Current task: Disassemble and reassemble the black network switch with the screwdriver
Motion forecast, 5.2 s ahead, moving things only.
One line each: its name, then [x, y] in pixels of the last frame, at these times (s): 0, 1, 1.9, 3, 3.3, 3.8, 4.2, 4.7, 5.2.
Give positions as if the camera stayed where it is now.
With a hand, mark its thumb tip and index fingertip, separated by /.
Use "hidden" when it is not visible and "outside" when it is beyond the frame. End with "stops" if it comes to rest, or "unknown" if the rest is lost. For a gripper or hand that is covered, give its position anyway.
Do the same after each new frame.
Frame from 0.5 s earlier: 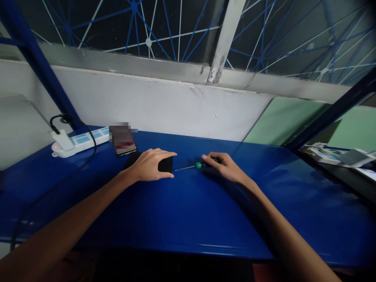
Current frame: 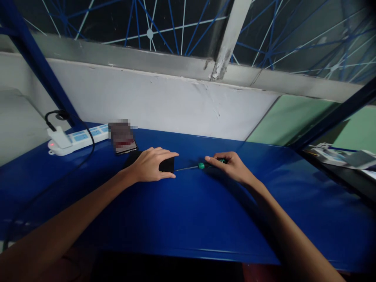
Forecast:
right hand: [206, 158]/[214, 169] [205, 160]/[211, 163] [205, 165]/[208, 160] [204, 164]/[209, 161] [204, 158]/[211, 167] [204, 160]/[212, 169] [203, 169]/[206, 165] [203, 163]/[207, 170] [209, 151]/[212, 160]

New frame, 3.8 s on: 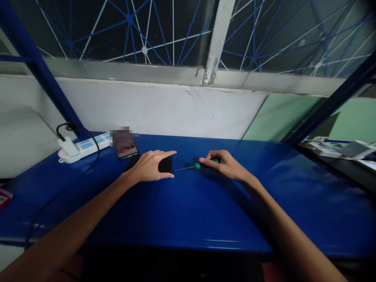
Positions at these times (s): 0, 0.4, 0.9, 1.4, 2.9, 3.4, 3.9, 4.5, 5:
green and black screwdriver: [199, 165] [199, 167] [198, 166] [202, 158] [201, 156] stops
right hand: [200, 159]/[208, 167] [199, 167]/[202, 164] [199, 162]/[204, 169] [204, 151]/[209, 159] [204, 148]/[208, 161] [205, 147]/[211, 161] [203, 149]/[206, 160] stops

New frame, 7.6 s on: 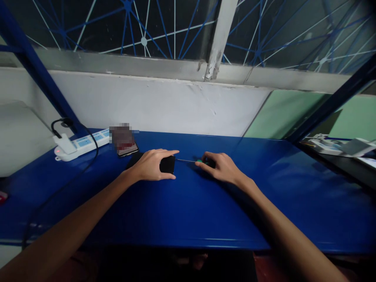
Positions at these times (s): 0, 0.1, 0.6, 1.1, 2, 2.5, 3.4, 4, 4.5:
left hand: [174, 177]/[179, 151] [174, 177]/[179, 151] [175, 178]/[180, 152] [175, 178]/[180, 153] [176, 178]/[181, 153] [175, 178]/[181, 153] [175, 178]/[180, 151] [182, 178]/[182, 154] [181, 176]/[181, 158]

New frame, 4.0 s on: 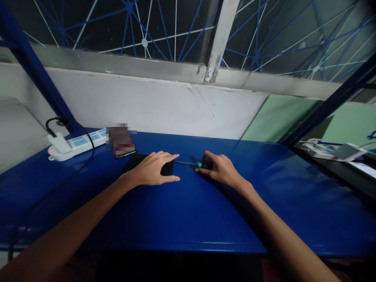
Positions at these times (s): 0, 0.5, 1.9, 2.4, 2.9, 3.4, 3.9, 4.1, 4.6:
green and black screwdriver: [200, 164] [200, 166] [201, 161] [211, 152] [208, 159] [200, 172] stops
left hand: [180, 180]/[180, 155] [179, 178]/[180, 160] [173, 158]/[174, 159] [189, 159]/[191, 159] [170, 182]/[177, 159] [171, 178]/[175, 157] stops
right hand: [197, 170]/[202, 164] [197, 169]/[205, 168] [201, 164]/[206, 162] [209, 155]/[217, 155] [200, 162]/[213, 167] [193, 172]/[213, 178] [191, 172]/[212, 177] stops

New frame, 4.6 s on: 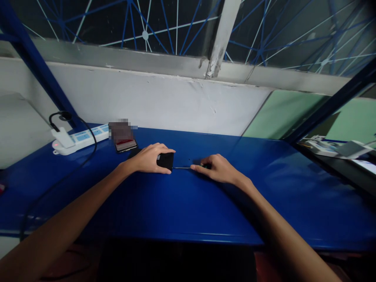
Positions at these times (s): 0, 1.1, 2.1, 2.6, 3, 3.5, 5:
left hand: [171, 174]/[176, 153] [172, 173]/[176, 153] [171, 174]/[176, 153] [171, 174]/[175, 153] [171, 173]/[175, 152] [172, 170]/[175, 152] [174, 168]/[177, 169]
right hand: [192, 166]/[209, 174] [196, 166]/[200, 172] [195, 168]/[209, 175] [193, 176]/[205, 171] [196, 166]/[209, 175] [194, 173]/[202, 171] [195, 175]/[202, 168]

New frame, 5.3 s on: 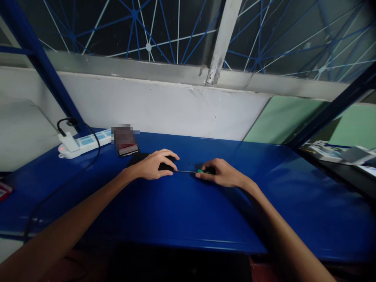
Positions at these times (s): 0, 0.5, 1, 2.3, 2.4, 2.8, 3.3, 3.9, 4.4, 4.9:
black network switch: [151, 163] [151, 163] [151, 163] [149, 163] [149, 163] [149, 163] [149, 163] [152, 163] [158, 170] [167, 168]
green and black screwdriver: [200, 172] [201, 173] [201, 172] [211, 158] [211, 157] [212, 157] [215, 155] [210, 157] stops
left hand: [174, 173]/[177, 174] [173, 173]/[178, 173] [173, 174]/[177, 173] [187, 165]/[187, 166] [189, 164]/[189, 165] [194, 162]/[194, 165] [195, 160]/[198, 155] [161, 171]/[169, 157] [148, 163]/[171, 157] [159, 175]/[163, 159]
right hand: [196, 175]/[206, 180] [196, 181]/[202, 175] [196, 176]/[204, 172] [205, 161]/[214, 160] [206, 161]/[215, 160] [207, 160]/[216, 159] [209, 158]/[218, 158] [205, 161]/[214, 160] stops

